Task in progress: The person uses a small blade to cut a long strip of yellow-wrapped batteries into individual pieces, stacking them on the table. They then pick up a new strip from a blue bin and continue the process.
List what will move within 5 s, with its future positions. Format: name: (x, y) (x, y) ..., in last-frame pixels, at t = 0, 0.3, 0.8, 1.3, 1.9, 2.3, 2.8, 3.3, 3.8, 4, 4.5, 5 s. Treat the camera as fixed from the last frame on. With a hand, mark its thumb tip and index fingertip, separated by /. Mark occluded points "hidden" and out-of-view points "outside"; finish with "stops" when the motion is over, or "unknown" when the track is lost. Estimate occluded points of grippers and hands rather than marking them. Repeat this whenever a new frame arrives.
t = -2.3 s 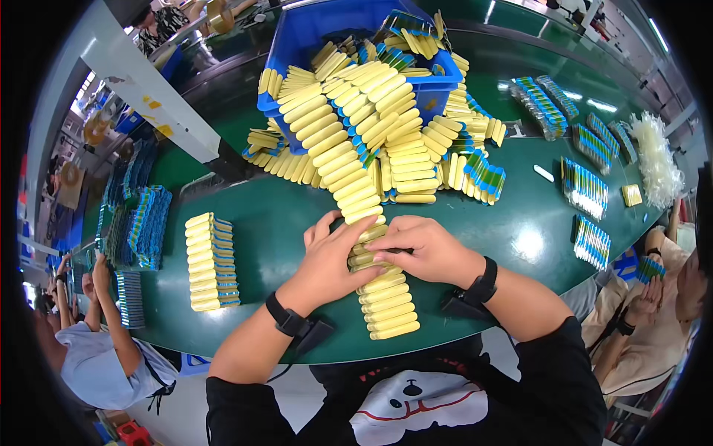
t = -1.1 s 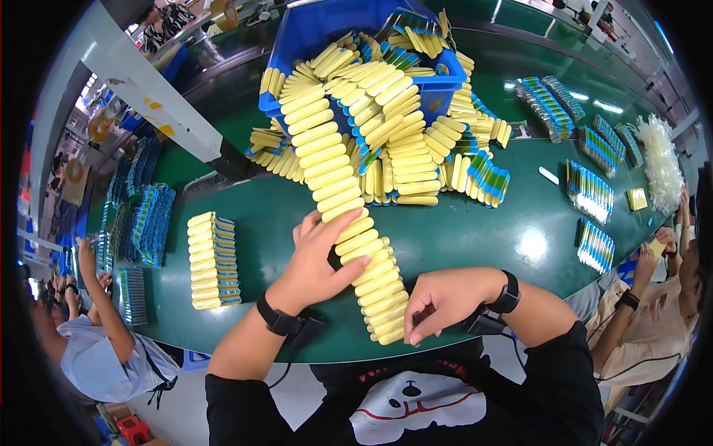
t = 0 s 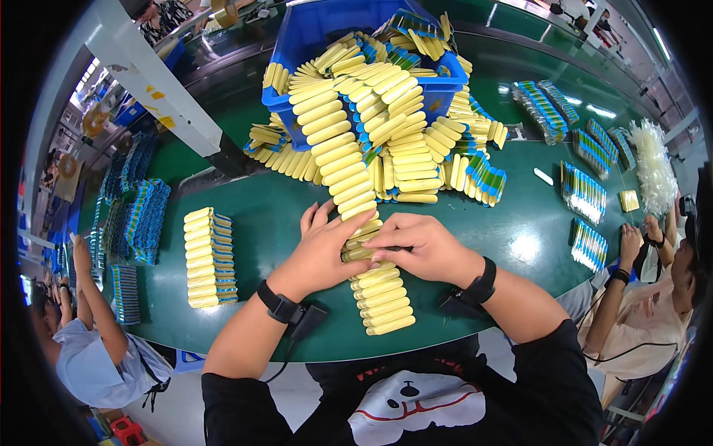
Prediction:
long strip of yellow-wrapped batteries: (340, 162) (340, 161) (338, 159) (325, 163) (353, 178) (360, 189) (350, 185) (346, 165) (354, 159) (367, 168) (349, 196) (334, 185)
small black blade: (390, 248) (386, 246) (408, 232) (418, 232) (419, 305) (424, 330) (425, 317) (389, 241) (420, 239) (419, 274) (418, 355) (418, 319)
left hand: (372, 266)/(373, 213) (372, 266)/(373, 214) (371, 265)/(373, 209) (367, 288)/(364, 208) (367, 277)/(365, 215) (373, 268)/(371, 215) (368, 269)/(362, 223) (370, 269)/(362, 213) (381, 300)/(383, 232) (388, 326)/(401, 259) (379, 303)/(381, 237) (365, 256)/(347, 202)
right hand: (378, 257)/(367, 245) (377, 254)/(365, 243) (395, 239)/(388, 230) (400, 245)/(388, 239) (411, 325)/(405, 328) (420, 349)/(419, 348) (422, 335)/(424, 335) (377, 250)/(366, 239) (402, 250)/(395, 243) (400, 292)/(392, 286) (416, 374)/(409, 371) (415, 339)/(405, 338)

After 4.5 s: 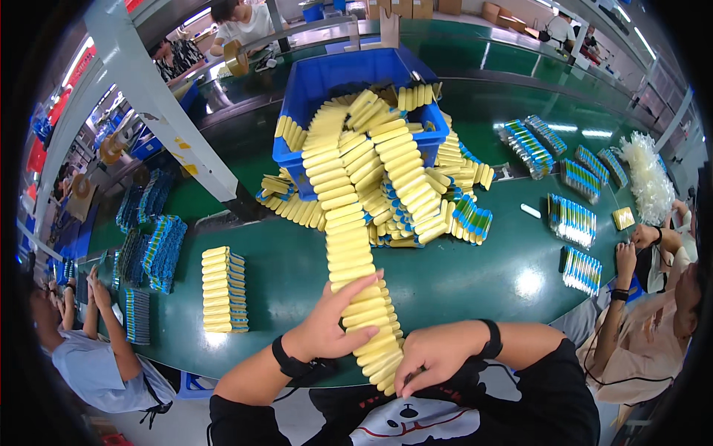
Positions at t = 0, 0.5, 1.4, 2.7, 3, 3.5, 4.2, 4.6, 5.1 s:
long strip of yellow-wrapped batteries: (346, 240) (334, 230) (337, 214) (325, 223) (328, 221) (372, 225) (351, 233) (351, 231) (352, 213)
small black blade: (410, 378) (409, 345) (388, 279) (405, 304) (410, 300) (418, 315) (399, 339) (420, 344) (395, 275)
left hand: (373, 331)/(374, 275) (362, 292)/(346, 245) (362, 299)/(357, 248) (338, 290)/(348, 264) (334, 288)/(346, 262) (384, 372)/(392, 306) (360, 309)/(362, 266) (362, 307)/(366, 268) (363, 310)/(363, 255)
right hand: (408, 395)/(403, 393) (406, 362)/(398, 363) (378, 288)/(367, 277) (406, 307)/(392, 310) (411, 303)/(398, 307) (407, 330)/(402, 327) (392, 354)/(396, 358) (420, 360)/(423, 362) (383, 284)/(375, 275)

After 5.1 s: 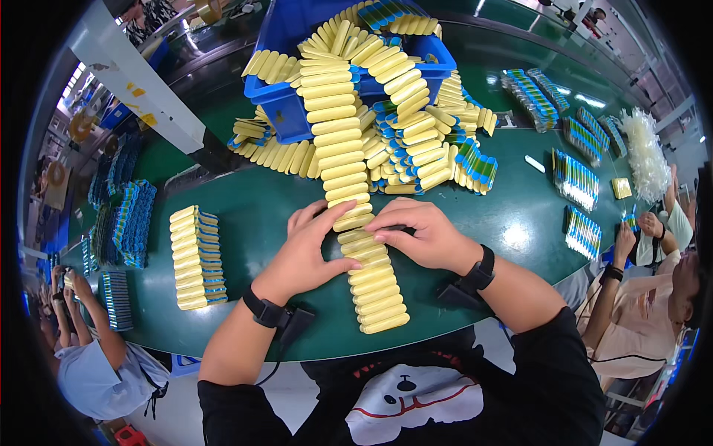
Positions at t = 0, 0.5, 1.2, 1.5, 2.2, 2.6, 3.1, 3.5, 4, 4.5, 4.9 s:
long strip of yellow-wrapped batteries: (340, 156) (341, 156) (347, 155) (372, 190) (357, 190) (357, 194) (361, 182) (361, 179) (374, 183) (363, 170) (351, 41)
small black blade: (392, 229) (386, 231) (409, 233) (415, 281) (403, 323) (412, 321) (387, 234) (403, 223) (407, 238) (398, 254) (444, 198)
left hand: (355, 269)/(353, 205) (359, 268)/(357, 204) (368, 290)/(374, 227) (375, 341)/(388, 267) (354, 264)/(349, 214) (358, 263)/(352, 213) (361, 263)/(355, 211) (361, 264)/(357, 211) (358, 261)/(363, 220) (349, 52)/(332, 47) outside
right hand: (378, 239)/(369, 229) (373, 240)/(365, 232) (389, 248)/(382, 246) (404, 303)/(399, 304) (399, 345)/(399, 342) (415, 342)/(416, 342) (372, 243)/(362, 233) (385, 231)/(380, 225) (384, 252)/(374, 249) (382, 274)/(370, 269) (425, 225)/(405, 223)

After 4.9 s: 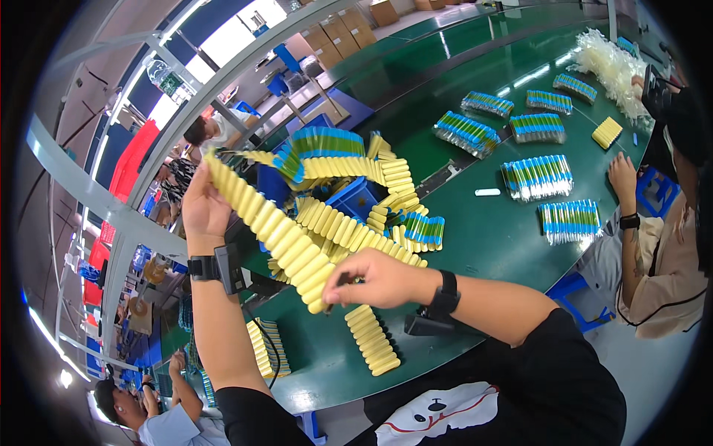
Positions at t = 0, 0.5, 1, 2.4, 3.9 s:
long strip of yellow-wrapped batteries: (271, 229) (198, 287) (274, 286) (315, 261) (342, 271)
small black blade: (343, 283) (297, 316) hidden (392, 312) (408, 345)
left hand: (200, 167)/(213, 156) (127, 277)/(126, 251) (208, 234)/(217, 231) (253, 185)/(252, 188) (366, 322)/(351, 295)
right hand: (329, 301)/(326, 302) (292, 338)/(292, 335) (322, 361)/(322, 357) (380, 331)/(378, 331) (402, 356)/(404, 358)

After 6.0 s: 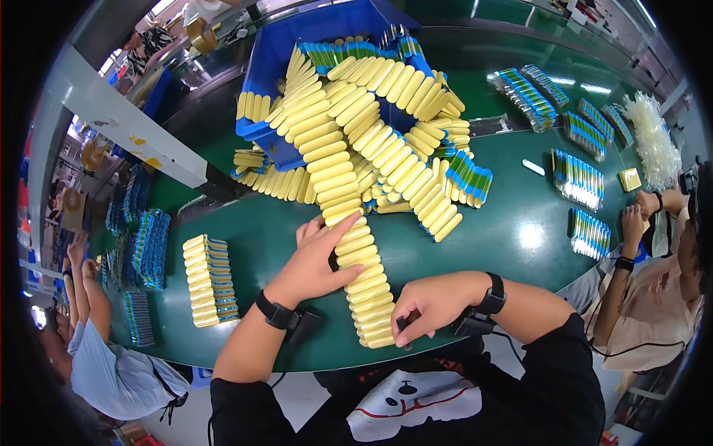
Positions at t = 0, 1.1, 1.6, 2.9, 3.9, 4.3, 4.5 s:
long strip of yellow-wrapped batteries: (335, 184) (332, 174) (339, 174) (338, 170) (338, 166) stops
small black blade: (402, 326) (385, 249) (409, 257) (395, 247) (396, 247) (402, 236) (407, 245)
left hand: (360, 270)/(360, 213) (363, 269)/(361, 211) (380, 314)/(384, 250) (367, 272)/(359, 213) (368, 275)/(356, 210) (365, 275)/(355, 210) (359, 279)/(352, 220)
right hand: (404, 345)/(404, 346) (373, 261)/(365, 254) (390, 275)/(383, 270) (378, 254)/(368, 249) (381, 256)/(374, 249) (390, 244)/(385, 239) (388, 256)/(382, 249)

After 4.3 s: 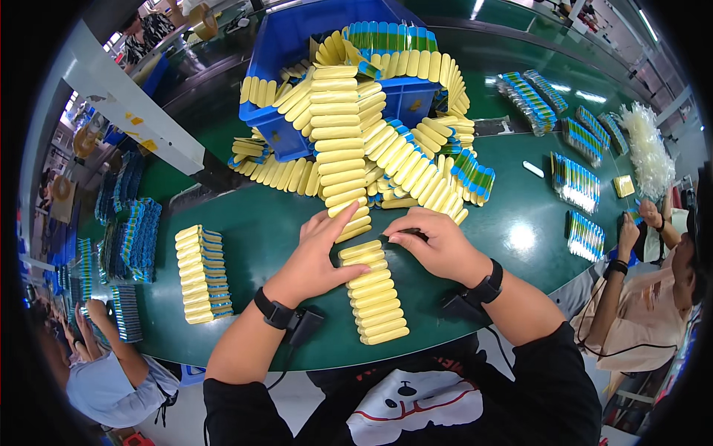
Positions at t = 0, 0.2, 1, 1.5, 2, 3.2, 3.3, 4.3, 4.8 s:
long strip of yellow-wrapped batteries: (340, 156) (339, 158) (365, 228) (355, 224) (356, 210) (414, 204) (387, 189) (332, 180) (373, 206)
small black blade: (407, 232) (413, 242) (409, 344) (422, 324) (381, 249) (419, 341) (370, 395) (357, 354) (425, 311)
left hand: (366, 271)/(358, 204) (362, 275)/(356, 214) (364, 280)/(370, 217) (366, 272)/(354, 194) (365, 267)/(356, 191) (342, 206)/(345, 155) (348, 158)/(335, 119) (287, 91)/(275, 52) (283, 261)/(300, 206)
right hand: (394, 241)/(388, 235) (393, 252)/(387, 245) (408, 365)/(408, 363) (419, 339)/(421, 341) (371, 257)/(361, 248) (397, 383)/(386, 371) (350, 443)/(338, 427) (356, 392)/(357, 381) (413, 335)/(403, 331)

